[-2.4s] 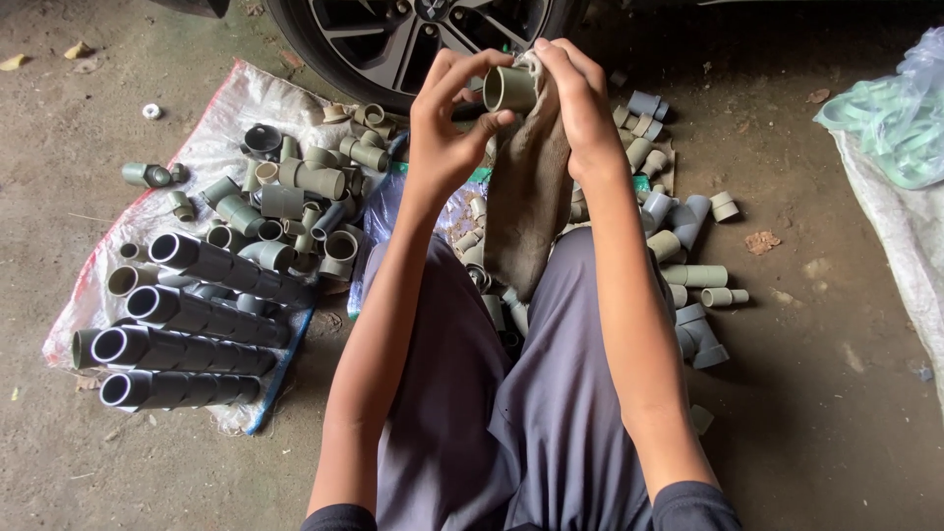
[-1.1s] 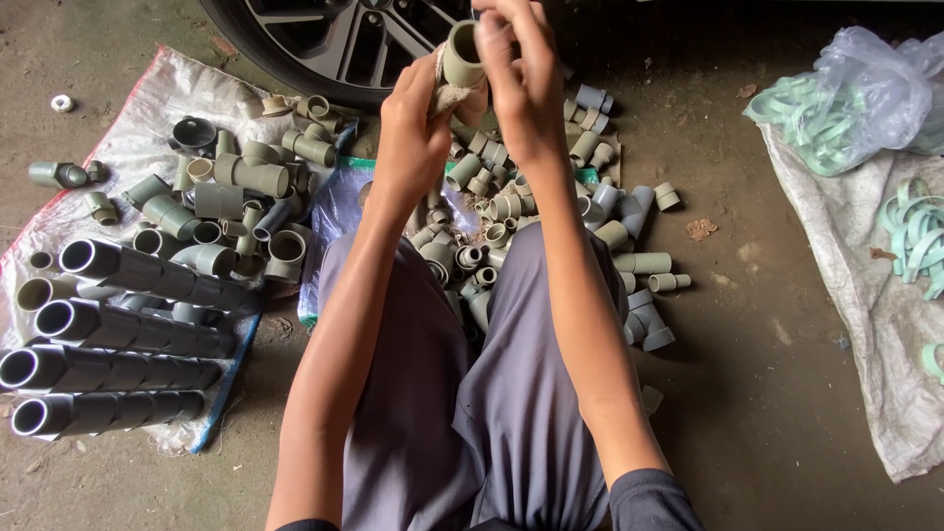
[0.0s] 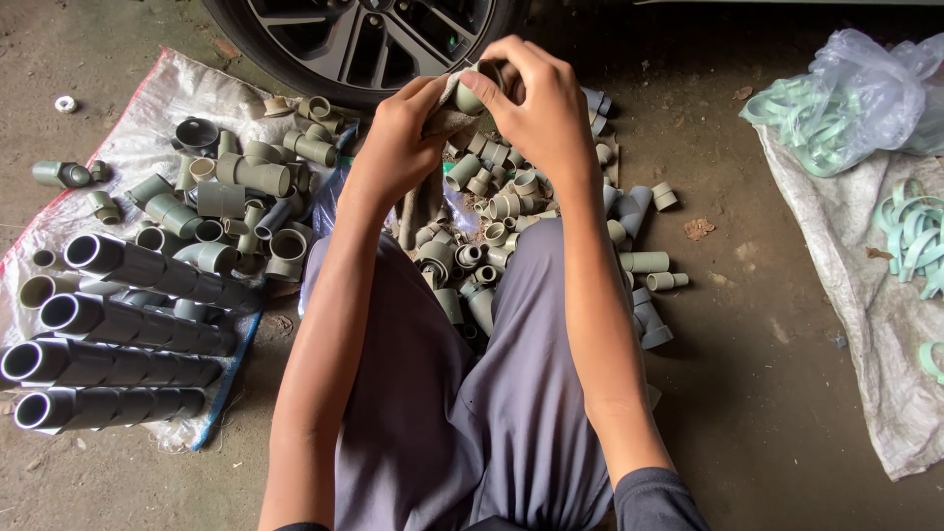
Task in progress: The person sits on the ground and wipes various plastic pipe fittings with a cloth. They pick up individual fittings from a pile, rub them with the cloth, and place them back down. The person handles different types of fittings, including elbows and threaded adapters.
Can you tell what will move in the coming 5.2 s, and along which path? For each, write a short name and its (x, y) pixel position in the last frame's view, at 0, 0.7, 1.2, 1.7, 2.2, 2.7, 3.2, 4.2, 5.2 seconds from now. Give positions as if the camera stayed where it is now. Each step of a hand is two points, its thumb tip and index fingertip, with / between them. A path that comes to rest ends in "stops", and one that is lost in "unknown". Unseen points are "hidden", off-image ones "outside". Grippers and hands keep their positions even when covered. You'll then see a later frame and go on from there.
beige wiping cloth: (440, 118) (434, 115) (432, 111) (431, 108) (431, 102) (438, 102) (434, 96) (435, 91) (439, 102)
left hand: (441, 132)/(464, 85) (425, 133)/(454, 88) (415, 135)/(448, 83) (418, 130)/(446, 82) (416, 129)/(444, 79) (421, 124)/(442, 69) (447, 109)/(443, 69) (440, 116)/(444, 64) (442, 122)/(447, 73)
right hand: (464, 73)/(484, 61) (468, 99)/(470, 77) (473, 104)/(466, 77) (475, 105)/(458, 70) (472, 107)/(456, 67) (464, 77)/(485, 80) (482, 105)/(461, 67) (451, 80)/(472, 61) (459, 82)/(478, 74)

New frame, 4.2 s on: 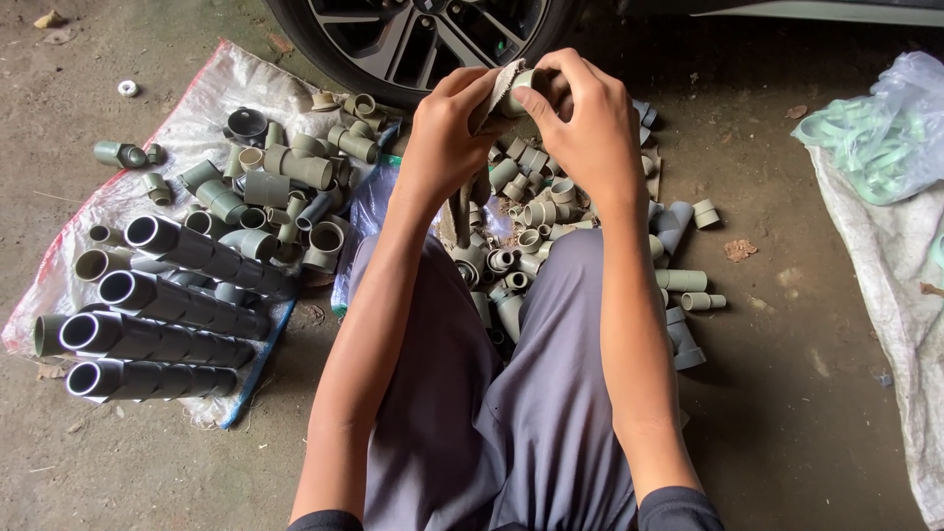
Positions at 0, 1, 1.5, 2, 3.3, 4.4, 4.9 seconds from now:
beige wiping cloth: (494, 100) (497, 111) (490, 111) (490, 106) (488, 122) (500, 114) (495, 108)
gray-green straight pipe adapter: (525, 91) (528, 100) (526, 98) (527, 93) (528, 86) (546, 109) (543, 101)
left hand: (497, 125)/(506, 74) (497, 130)/(508, 82) (497, 128)/(507, 81) (495, 128)/(504, 79) (523, 122)/(510, 80) (514, 134)/(512, 79) (506, 129)/(511, 68)
right hand: (515, 91)/(536, 73) (521, 93)/(542, 86) (519, 87)/(531, 79) (520, 101)/(534, 80) (538, 96)/(528, 57) (509, 124)/(546, 99) (520, 112)/(534, 70)

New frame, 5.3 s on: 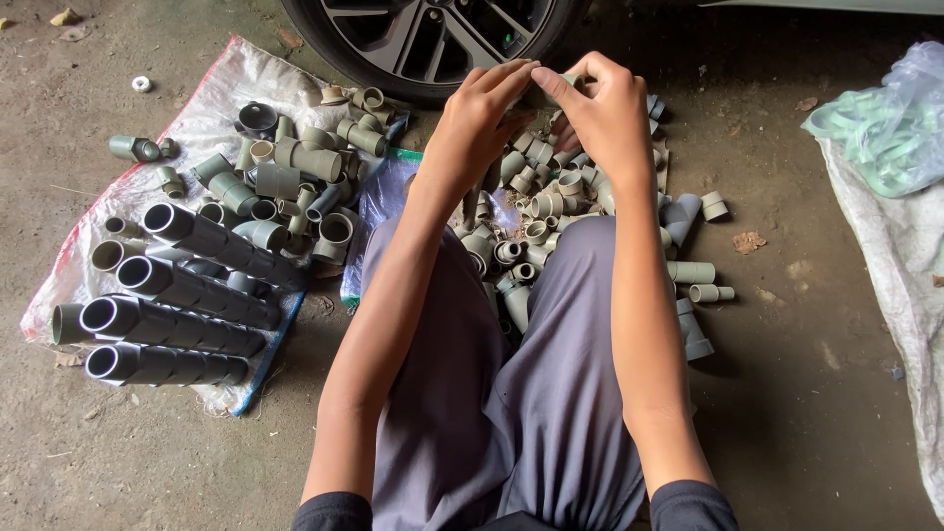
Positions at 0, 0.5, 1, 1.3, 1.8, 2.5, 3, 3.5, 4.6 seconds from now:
beige wiping cloth: (509, 118) (512, 106) (506, 103) (496, 92) (503, 93) (501, 104) (493, 102) (491, 109) (490, 133)
gray-green straight pipe adapter: (562, 86) (557, 85) (552, 87) (542, 75) (551, 74) (538, 69) (532, 73) (530, 96) (540, 117)
left hand: (518, 121)/(537, 63) (528, 110)/(532, 64) (526, 107)/(528, 62) (518, 102)/(517, 55) (518, 95)/(527, 55) (490, 86)/(516, 47) (492, 77)/(510, 49) (492, 89)/(512, 64) (495, 100)/(512, 80)
right hand: (533, 71)/(563, 98) (541, 66)/(583, 110) (543, 67)/(570, 95) (537, 83)/(548, 65) (540, 68)/(563, 53) (537, 67)/(557, 52) (527, 58)/(555, 66) (519, 69)/(537, 90) (511, 126)/(573, 133)

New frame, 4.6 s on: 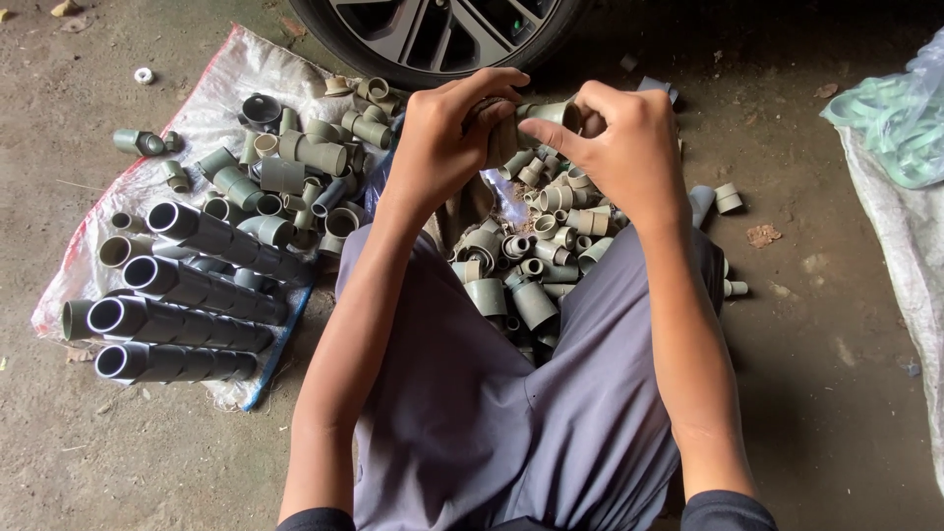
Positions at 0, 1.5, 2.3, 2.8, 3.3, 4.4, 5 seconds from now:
beige wiping cloth: (497, 136) (408, 213) (96, 214) (154, 213) hidden (488, 72) (482, 69)
gray-green straight pipe adapter: (550, 118) (482, 88) hidden hidden hidden hidden hidden
large gray-green tee fitting: (339, 230) hidden hidden hidden hidden (341, 230) (291, 187)
left hand: (502, 101)/(521, 80) (424, 165)/(438, 151) (52, 188)/(71, 163) (98, 161)/(105, 174) unknown
right hand: (520, 128)/(585, 135) (494, 60)/(480, 99) (255, 196)/(262, 185) (275, 179)/(263, 171) (374, 130)/(319, 134) (485, 93)/(491, 81) (481, 94)/(487, 80)

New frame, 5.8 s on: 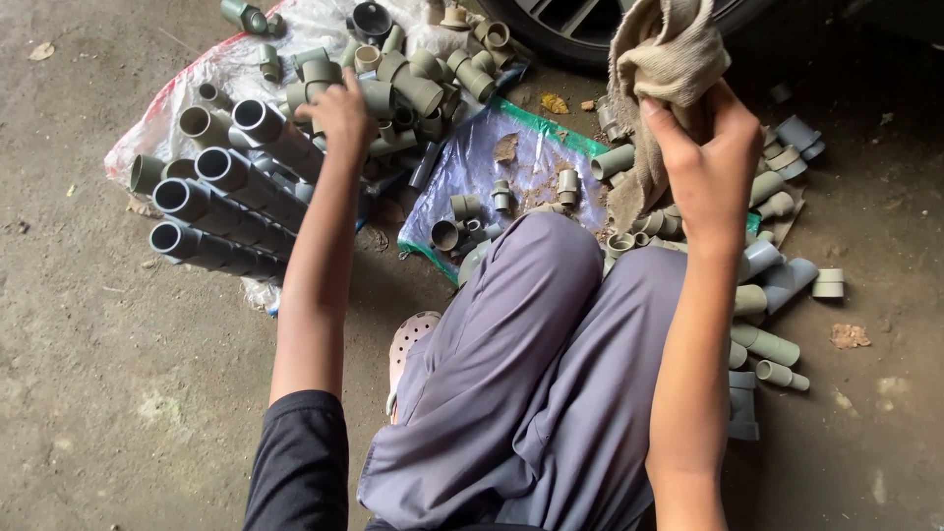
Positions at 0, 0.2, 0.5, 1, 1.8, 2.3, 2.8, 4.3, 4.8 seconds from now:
beige wiping cloth: (664, 71) (664, 79) (661, 82) (699, 81) (791, 112) (736, 70) (692, 64) (749, 173) (675, 94)
dark gray round junction box: (447, 235) (447, 235) (452, 233) (514, 136) (704, 58) (664, 46) (657, 63) hidden (682, 68)
left hand: (374, 124)/(350, 70) (441, 176)/(441, 147) (458, 245)/(451, 202) (527, 140)/(512, 117) (670, 73)/(638, 4) (629, 52)/(631, 24) (647, 65)/(643, 32) (712, 80)/(711, 44) (659, 69)/(668, 60)
right hand: (649, 99)/(661, 83) (650, 100)/(661, 81) (648, 104)/(662, 79) (680, 106)/(700, 81) (794, 128)/(811, 132) (765, 59)/(791, 37) (699, 115)/(685, 79) (756, 102)/(769, 88) (666, 113)/(667, 95)

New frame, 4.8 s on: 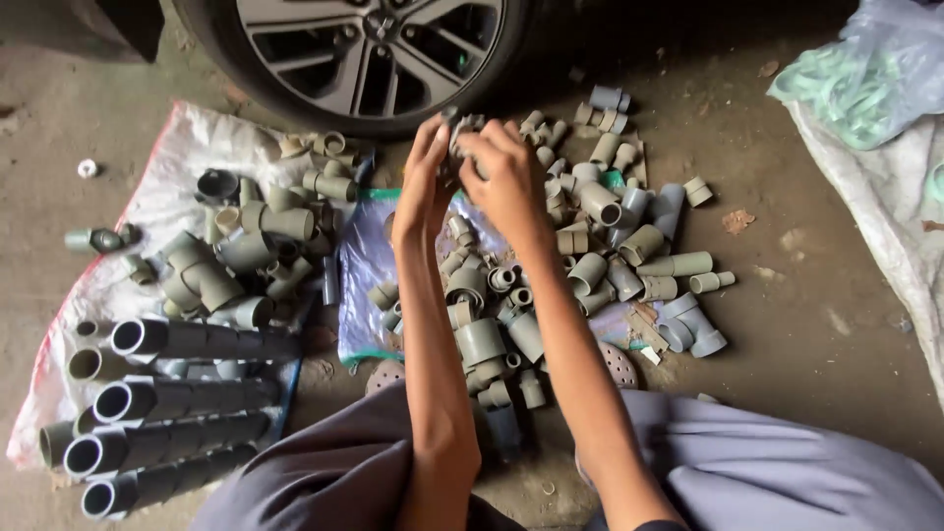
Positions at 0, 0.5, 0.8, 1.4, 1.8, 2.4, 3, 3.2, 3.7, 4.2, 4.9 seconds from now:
beige wiping cloth: (466, 145) (449, 241) (433, 191) (461, 206) (465, 241) (490, 135) (464, 149) (465, 152) (487, 207) (564, 144) (558, 152)
dark gray round junction box: (450, 133) (426, 163) (392, 152) (435, 155) (439, 144) (438, 137) (449, 123) (453, 122) (470, 135) (475, 139) (501, 138)
left hand: (447, 131)/(452, 119) (410, 180)/(391, 146) (377, 167)/(369, 154) (420, 168)/(397, 137) (430, 169)/(398, 122) (412, 136)/(414, 125) (430, 136)/(425, 120) (444, 143)/(420, 119) (477, 157)/(407, 113) (500, 153)/(432, 107) (517, 161)/(472, 98)
right hand: (469, 160)/(460, 149) (438, 185)/(445, 163) (418, 185)/(418, 159) (449, 174)/(441, 161) (462, 173)/(452, 169) (512, 160)/(511, 130) (482, 173)/(455, 139) (484, 179)/(459, 141) (491, 183)/(476, 159) (573, 152)/(603, 101) (576, 117)/(578, 88)

